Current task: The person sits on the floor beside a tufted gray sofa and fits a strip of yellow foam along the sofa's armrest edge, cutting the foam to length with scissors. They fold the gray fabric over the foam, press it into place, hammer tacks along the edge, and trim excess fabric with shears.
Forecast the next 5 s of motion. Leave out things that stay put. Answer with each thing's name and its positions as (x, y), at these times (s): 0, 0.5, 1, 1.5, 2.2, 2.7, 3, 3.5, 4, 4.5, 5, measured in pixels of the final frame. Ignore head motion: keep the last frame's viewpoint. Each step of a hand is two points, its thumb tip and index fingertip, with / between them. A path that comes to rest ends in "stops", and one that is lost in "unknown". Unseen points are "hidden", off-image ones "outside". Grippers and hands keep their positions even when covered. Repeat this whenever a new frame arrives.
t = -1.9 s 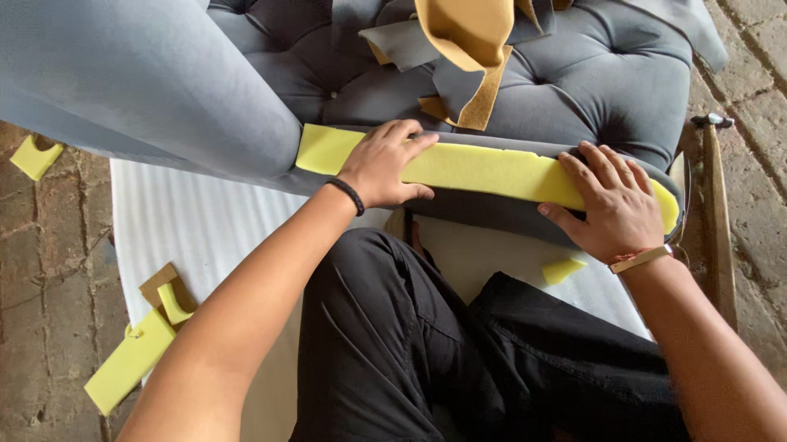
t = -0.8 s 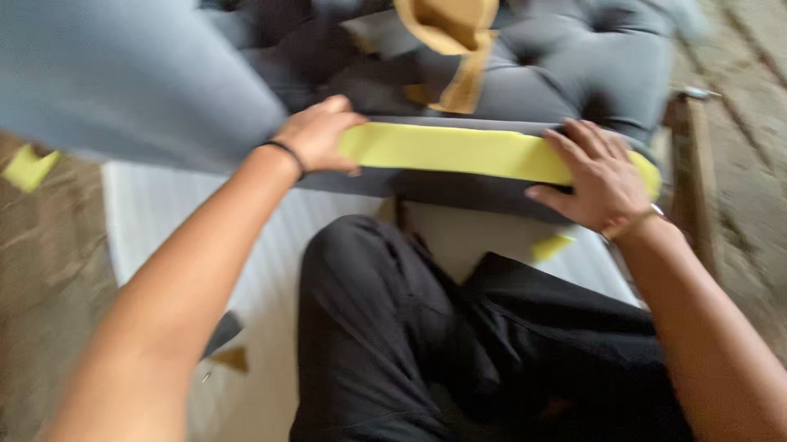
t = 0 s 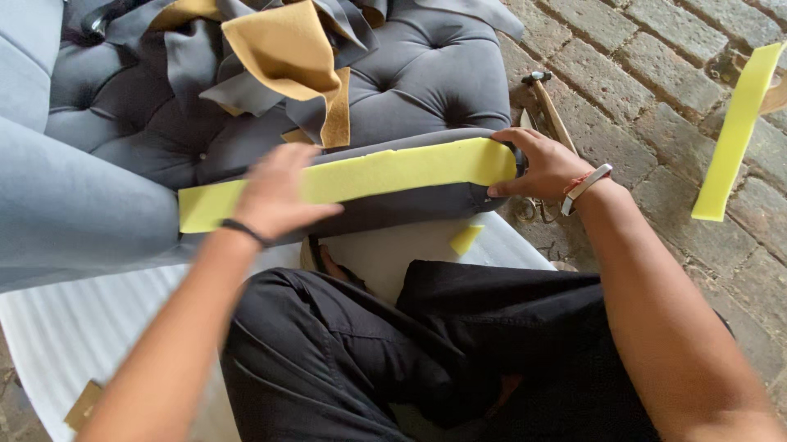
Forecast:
wide yellow foam strip with rounded end: (350, 177) (345, 186) (343, 182) (352, 173) (333, 62) (352, 83) (359, 104) (366, 101) (378, 119) (385, 121) (390, 138)
large metal shears: (534, 184) (534, 184) (534, 184) (534, 184) (534, 184) (528, 159) (538, 161) (547, 285) (441, 312) (449, 307) (456, 309)
left hand: (331, 213)/(314, 153) (444, 197)/(449, 148) (449, 190)/(440, 119) (322, 192)/(310, 149) (353, 102)/(357, 103) (368, 157)/(338, 141) (407, 223)/(392, 218) (413, 208)/(419, 205) (423, 218)/(423, 209) (432, 233)/(433, 223) (418, 200)/(422, 199)
right hand: (495, 194)/(494, 138) (493, 200)/(496, 146) (472, 183)/(474, 137) (474, 177)/(474, 126) (552, 171)/(575, 158) (522, 198)/(540, 195) (528, 195)/(542, 195) (544, 328)/(533, 335) (452, 360)/(463, 364) (454, 357)/(464, 375) (459, 358)/(466, 378)

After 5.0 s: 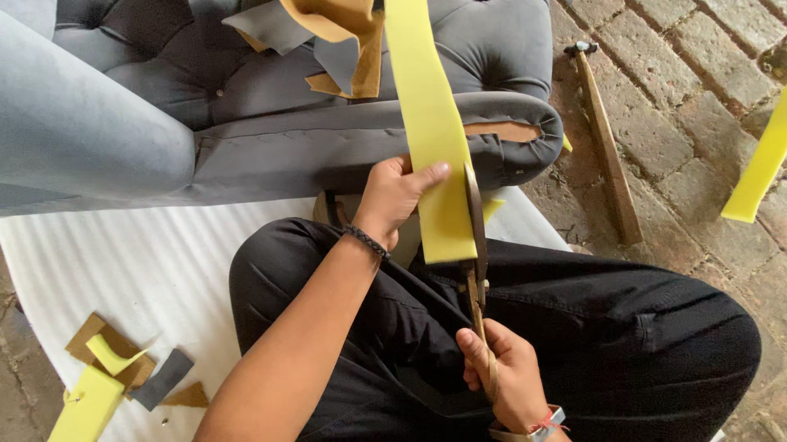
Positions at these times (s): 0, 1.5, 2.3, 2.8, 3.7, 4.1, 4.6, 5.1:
wide yellow foam strip with rounded end: (425, 98) (443, 164) (441, 183) (449, 198) (451, 231) (448, 225) (459, 231) (466, 251)
large metal shears: (477, 282) (481, 288) (480, 289) (489, 288) (487, 290) (484, 291) (493, 290) (502, 283)
left hand: (446, 168)/(449, 167) (452, 189)/(453, 182) (445, 167)/(445, 167) (454, 196)/(457, 187) (460, 204)/(461, 196) (453, 159)/(454, 161) (464, 194)/(463, 187) (472, 216)/(473, 203)

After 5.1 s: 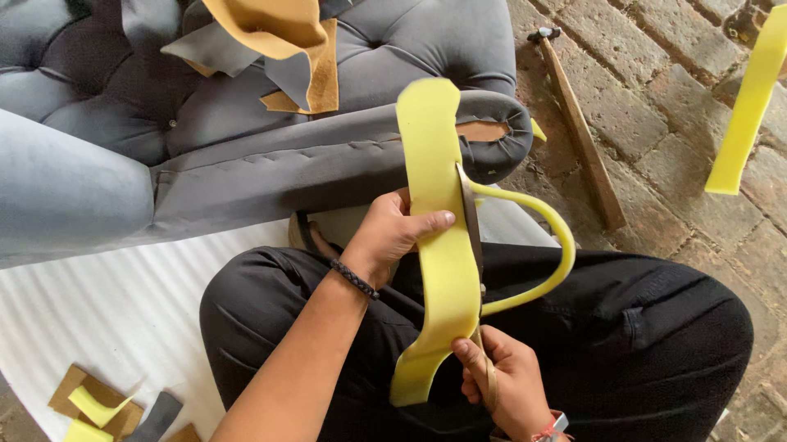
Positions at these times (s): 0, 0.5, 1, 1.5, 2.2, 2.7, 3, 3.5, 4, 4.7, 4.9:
wide yellow foam strip with rounded end: (448, 252) (446, 253) (438, 260) (438, 266) (439, 259) (420, 269) (428, 259) (430, 255) (430, 271) (427, 266) (405, 180)
large metal shears: (480, 287) (470, 241) (476, 280) (477, 291) (502, 275) (573, 125) (553, 135) (540, 135) stops
thin yellow foam offcut: (567, 243) (567, 243) (567, 243) (567, 243) (533, 203) (516, 255) (516, 255) (527, 249) (549, 269) (665, 155) (570, 221)
small yellow foam wedge: (465, 217) (465, 217) (465, 217) (465, 217) (465, 217) (465, 217) (465, 217) (465, 217) (496, 255) (749, 77) (745, 69)
left hand: (448, 215)/(449, 201) (431, 193)/(434, 182) (437, 212)/(442, 197) (447, 225)/(451, 211) (436, 206)/(438, 193) (412, 172)/(413, 164) (430, 181)/(425, 165) (430, 188)/(422, 166) (432, 192)/(429, 172) (430, 170)/(434, 155) (466, 45)/(480, 3)
right hand: (459, 341)/(458, 356) (457, 345)/(448, 348) (457, 344)/(453, 351) (454, 347)/(452, 354) (486, 322)/(484, 339) (545, 149)/(579, 157) (553, 162)/(555, 162) (471, 236)/(454, 206) (510, 255)/(498, 236) (703, 94)/(737, 82) (663, 45)/(643, 30)

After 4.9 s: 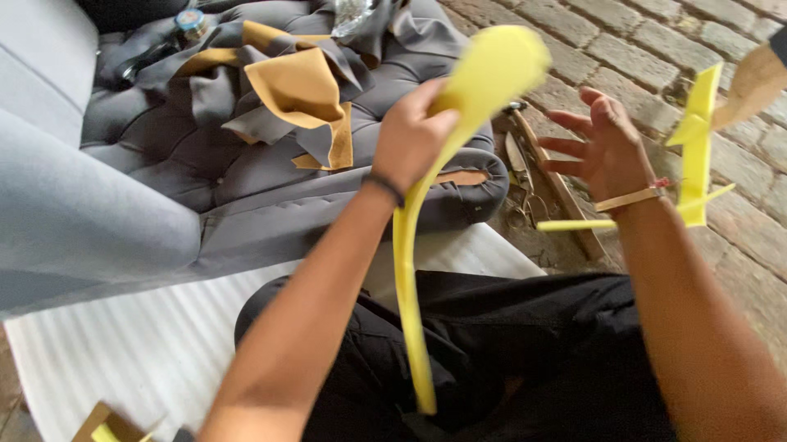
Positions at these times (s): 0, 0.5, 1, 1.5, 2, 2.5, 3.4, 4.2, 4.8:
wide yellow foam strip with rounded end: (408, 215) (408, 164) (379, 176) (354, 190) (342, 197) (339, 200) (358, 184) (358, 181) (348, 189)
large gray fabric scrap with tan backing: (295, 88) (295, 88) (295, 88) (295, 88) (295, 88) (295, 88) (295, 88) (295, 88) (340, 75)
left hand: (448, 115)/(456, 88) (374, 207)/(355, 153) (328, 219)/(320, 171) (322, 221)/(312, 181) (410, 200)/(405, 165) (411, 202)/(408, 168) (284, 226)/(271, 184) (283, 158)/(251, 139) (445, 101)/(458, 72)
right hand: (591, 110)/(581, 101) (518, 130)/(514, 123) (480, 162)/(493, 140) (479, 168)/(492, 150) (482, 166)/(489, 154) (443, 192)/(449, 155) (431, 192)/(438, 145) (437, 193)/(444, 145) (431, 146)/(443, 88)

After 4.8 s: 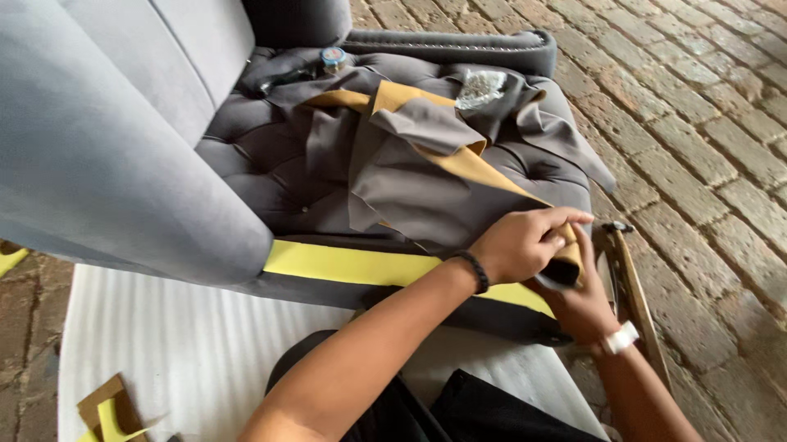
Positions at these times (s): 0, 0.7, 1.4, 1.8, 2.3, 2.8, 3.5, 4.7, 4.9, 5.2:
large gray fabric scrap with tan backing: (461, 178) (465, 99) (466, 66) (435, 96) (461, 137) stops
long gray fabric strip: (330, 138) (335, 114) (346, 123) (309, 111) (302, 114) (383, 313) (442, 428) (603, 298) (539, 325) (402, 291)
left hand: (565, 239)/(590, 215) (325, 128)/(331, 115) (379, 188)/(348, 145) (284, 132)/(278, 128) (224, 160)/(189, 137) (82, 375)/(110, 362) (186, 407)/(205, 422) (462, 422)/(467, 396) (324, 381)/(331, 354) (253, 243)/(260, 232)
right hand: (529, 274)/(561, 217) (545, 33)/(532, 30) (535, 28)/outside (424, 155)/(459, 107) outside/(317, 13) (700, 197)/(717, 155) (674, 391)/(652, 369) unknown

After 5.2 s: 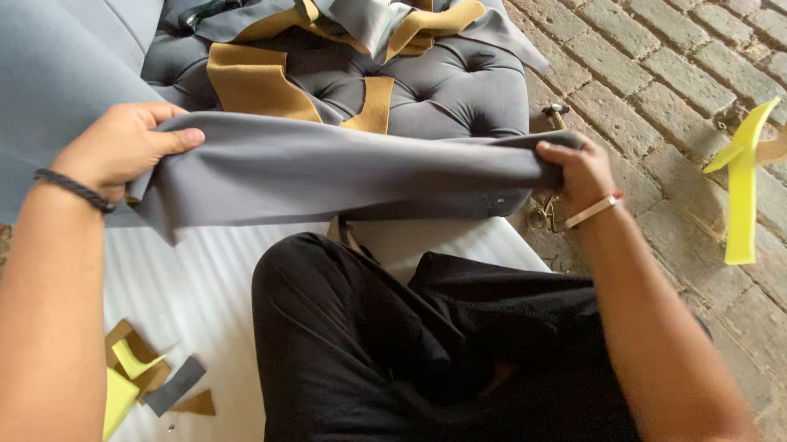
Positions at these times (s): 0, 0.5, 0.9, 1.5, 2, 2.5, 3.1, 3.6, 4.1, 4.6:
long gray fabric strip: (357, 172) (379, 179) (387, 182) (395, 182) (395, 179) (394, 179) (398, 172) (391, 173) (396, 172) (372, 179)
left hand: (206, 139)/(212, 134) (247, 148)/(243, 134) (257, 161)/(260, 146) (262, 164)/(263, 155) (259, 163)/(254, 155) (258, 164)/(253, 152) (252, 157)/(251, 146) (317, 163)/(316, 143) (292, 176)/(275, 149) (290, 183)/(276, 155)
right hand: (544, 146)/(548, 137) (529, 165)/(532, 151) (531, 158)/(533, 155) (533, 161)/(538, 162) (531, 151)/(545, 148) (532, 156)/(547, 151) (352, 175)/(357, 141) (350, 180)/(357, 142) (351, 181)/(357, 142) (473, 168)/(489, 136)

